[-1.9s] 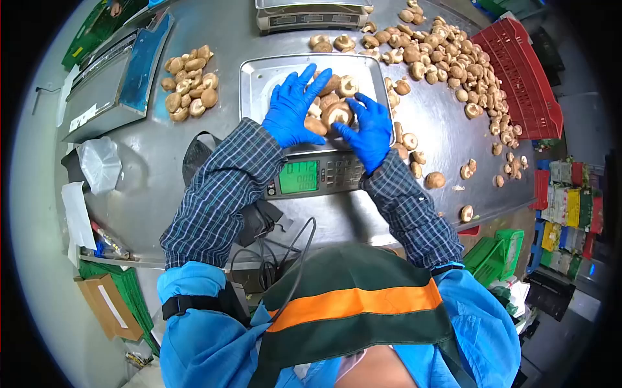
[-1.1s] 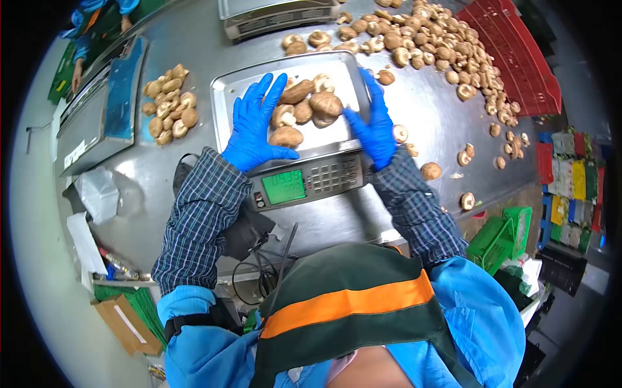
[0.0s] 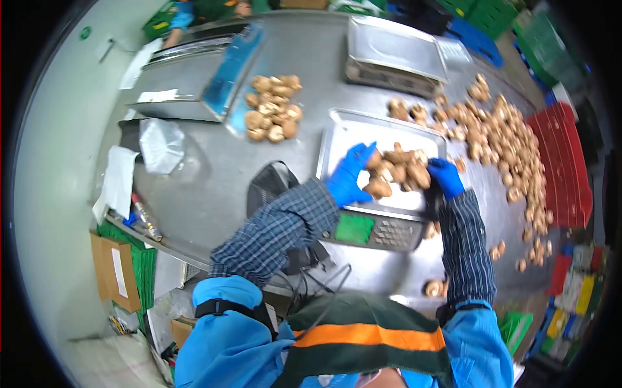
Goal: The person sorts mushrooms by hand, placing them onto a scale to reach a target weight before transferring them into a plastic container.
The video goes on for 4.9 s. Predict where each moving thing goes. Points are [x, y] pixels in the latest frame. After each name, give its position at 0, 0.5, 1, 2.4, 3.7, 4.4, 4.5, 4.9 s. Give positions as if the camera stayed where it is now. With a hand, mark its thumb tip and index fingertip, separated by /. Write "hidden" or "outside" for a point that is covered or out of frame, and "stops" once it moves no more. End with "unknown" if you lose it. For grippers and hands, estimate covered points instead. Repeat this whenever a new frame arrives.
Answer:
clear plastic tray of mushrooms: [397, 172] [365, 140] [277, 97] [289, 82] stops
clear plastic bag: [161, 145] [161, 145] [161, 145] [161, 145] [161, 145] [161, 145] [173, 157] [198, 160]
stack of clear plastic trays: [158, 146] [158, 146] [158, 146] [158, 146] [158, 146] [158, 146] [158, 146] [198, 162]
large brown mushroom: [418, 175] [391, 147] [307, 93] [303, 84] hidden hidden hidden hidden
left hand: [371, 198]/[372, 146] [330, 180]/[320, 113] [249, 132]/[222, 86] [265, 94]/[263, 67] [226, 215]/[225, 193] [159, 148]/[159, 148] [157, 144]/[157, 144] [155, 142]/[163, 143]
right hand: [426, 167]/[425, 163] [403, 144]/[398, 136] [329, 94]/[325, 84] [313, 86]/[314, 82] [373, 189]/[371, 170] [356, 183]/[353, 169] [353, 189]/[348, 175] [353, 199]/[344, 187]

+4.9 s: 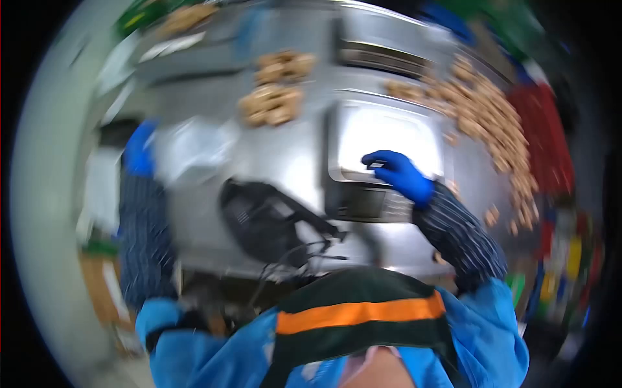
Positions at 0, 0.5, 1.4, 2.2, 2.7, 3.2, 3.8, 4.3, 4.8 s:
clear plastic bag: [192, 150] [155, 166] [155, 193] stops
stack of clear plastic trays: [192, 152] [221, 152] [212, 157] [422, 133] [491, 178] [476, 189] [477, 195] stops
handful of mushrooms: hidden hidden hidden hidden hidden [510, 144] [505, 143] [499, 154] [493, 156]
left hand: [144, 135]/[153, 134] [55, 136]/[60, 123] [188, 187]/[182, 177] [406, 136]/[390, 110] [492, 173]/[483, 149] [489, 180]/[484, 171] [498, 147]/[501, 127] [490, 170]/[493, 157] [474, 196]/[472, 184]
right hand: [373, 172]/[363, 161] [237, 147]/[227, 127] [232, 154]/[254, 133] [441, 180]/[447, 151] [491, 207]/[495, 202] [508, 191]/[515, 185] [515, 148]/[518, 146] [502, 163]/[508, 151] [478, 214]/[480, 205]

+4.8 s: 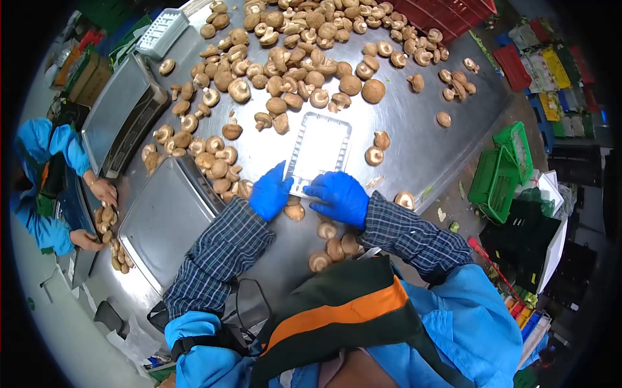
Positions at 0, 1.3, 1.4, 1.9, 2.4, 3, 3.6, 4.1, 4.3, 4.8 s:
stack of clear plastic trays: [319, 155] [330, 176] [329, 178] [331, 175] [328, 180] [327, 174] stops
clear plastic tray of mushrooms: hidden hidden hidden hidden hidden [297, 159] [370, 96] [303, 82] [303, 88] [216, 180]
left hand: [294, 181]/[288, 162] [282, 243]/[278, 221] [284, 246]/[281, 224] [284, 248]/[283, 226] [278, 252]/[286, 239] [292, 194]/[297, 174] [316, 108]/[280, 76] [315, 104]/[269, 58] [321, 114]/[260, 67] [258, 211]/[168, 194]
right hand: [315, 203]/[308, 189] [344, 222]/[349, 220] [344, 222]/[350, 221] [346, 216]/[349, 216] [339, 231]/[340, 230] [363, 166]/[366, 145] [376, 74]/[371, 71] [315, 70]/[303, 71] [321, 70]/[305, 71] [256, 138]/[230, 141]

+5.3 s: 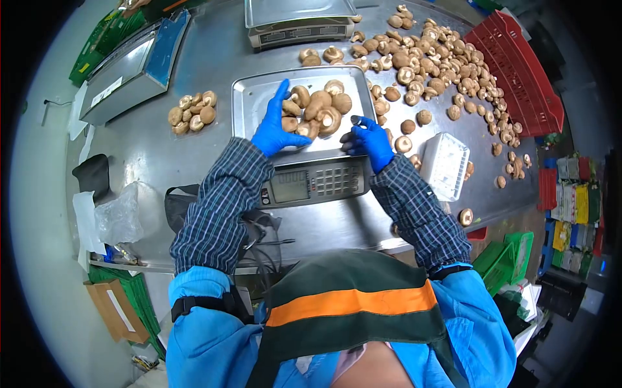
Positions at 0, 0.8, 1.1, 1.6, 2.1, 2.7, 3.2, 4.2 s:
round brown mushroom: [424, 117] [424, 117] [424, 117] [427, 116] [409, 92] [348, 121] [349, 116] [349, 116]
pale mushroom: hidden hidden hidden hidden hidden hidden [414, 97] [358, 144]
left hand: [310, 143]/[286, 83] [271, 156]/[243, 112] [280, 152]/[257, 103] [312, 141]/[289, 83] [318, 137]/[306, 82] [316, 135]/[310, 82] [282, 130]/[264, 83] [340, 167]/[338, 131]
right hand: [353, 127]/[352, 119] [404, 158]/[395, 148] [422, 166]/[415, 156] [413, 135]/[422, 120] [406, 97]/[413, 80] [352, 129]/[344, 112] [408, 97]/[413, 89] [364, 133]/[359, 124]

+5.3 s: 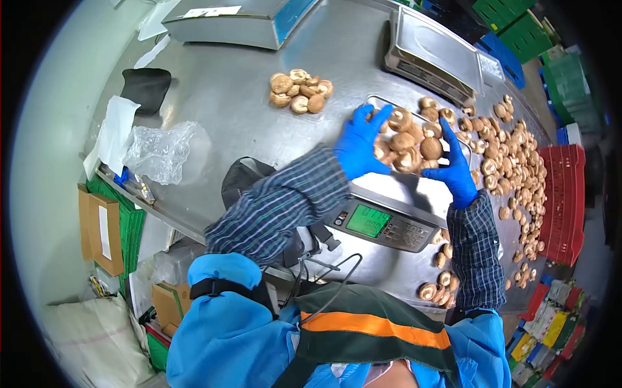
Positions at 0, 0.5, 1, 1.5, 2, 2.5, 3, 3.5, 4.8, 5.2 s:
stack of clear plastic trays: [488, 253] [488, 253] [488, 253] [488, 253] [488, 253] [476, 258] [471, 253] [468, 252] stops
clear plastic tray of mushrooms: [408, 142] [262, 138] [283, 104] [299, 101] stops
left hand: [385, 168]/[386, 109] [246, 158]/[246, 110] [264, 122]/[272, 82] [276, 122]/[287, 76] [294, 115]/[299, 76] [434, 197]/[456, 179] [460, 252]/[478, 241] [466, 261]/[481, 248] [458, 271]/[474, 257] [457, 273]/[471, 259]
right hand: [422, 174]/[441, 122] [273, 159]/[297, 122] [287, 122]/[313, 92] [309, 119]/[326, 86] [473, 226]/[490, 209] [474, 291]/[473, 289] [465, 286]/[465, 287] [463, 294]/[465, 288] [464, 285]/[464, 282] [462, 286]/[463, 285]

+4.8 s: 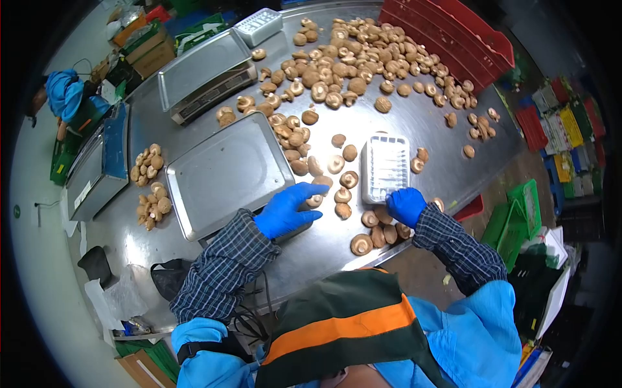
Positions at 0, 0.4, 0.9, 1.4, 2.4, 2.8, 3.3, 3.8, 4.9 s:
stack of clear plastic trays: [387, 169] [386, 168] [386, 168] [389, 185] stops
clear plastic tray: hidden hidden hidden [251, 170] [242, 169] [235, 167] [227, 167] [231, 161] [235, 157]
brown mushroom: hidden hidden hidden hidden [354, 84] [355, 79] [214, 177] [230, 162] [236, 164]
brown mushroom with pale underside: hidden hidden hidden hidden [245, 102] [245, 102] [245, 102] [224, 112] [236, 147]
left hand: [319, 218]/[326, 189] [319, 220]/[325, 193] [311, 202]/[316, 179] [224, 171]/[225, 149] [222, 176]/[207, 151] [219, 177]/[204, 153] [225, 177]/[202, 155] [236, 182]/[228, 154] [236, 173]/[210, 146]
right hand: [393, 206]/[391, 203] [388, 210]/[390, 208] [394, 190]/[395, 187] [333, 150]/[323, 139] [354, 89]/[357, 78] [350, 93]/[354, 74] [227, 185]/[208, 159] [229, 121]/[209, 108] [243, 127]/[230, 100]

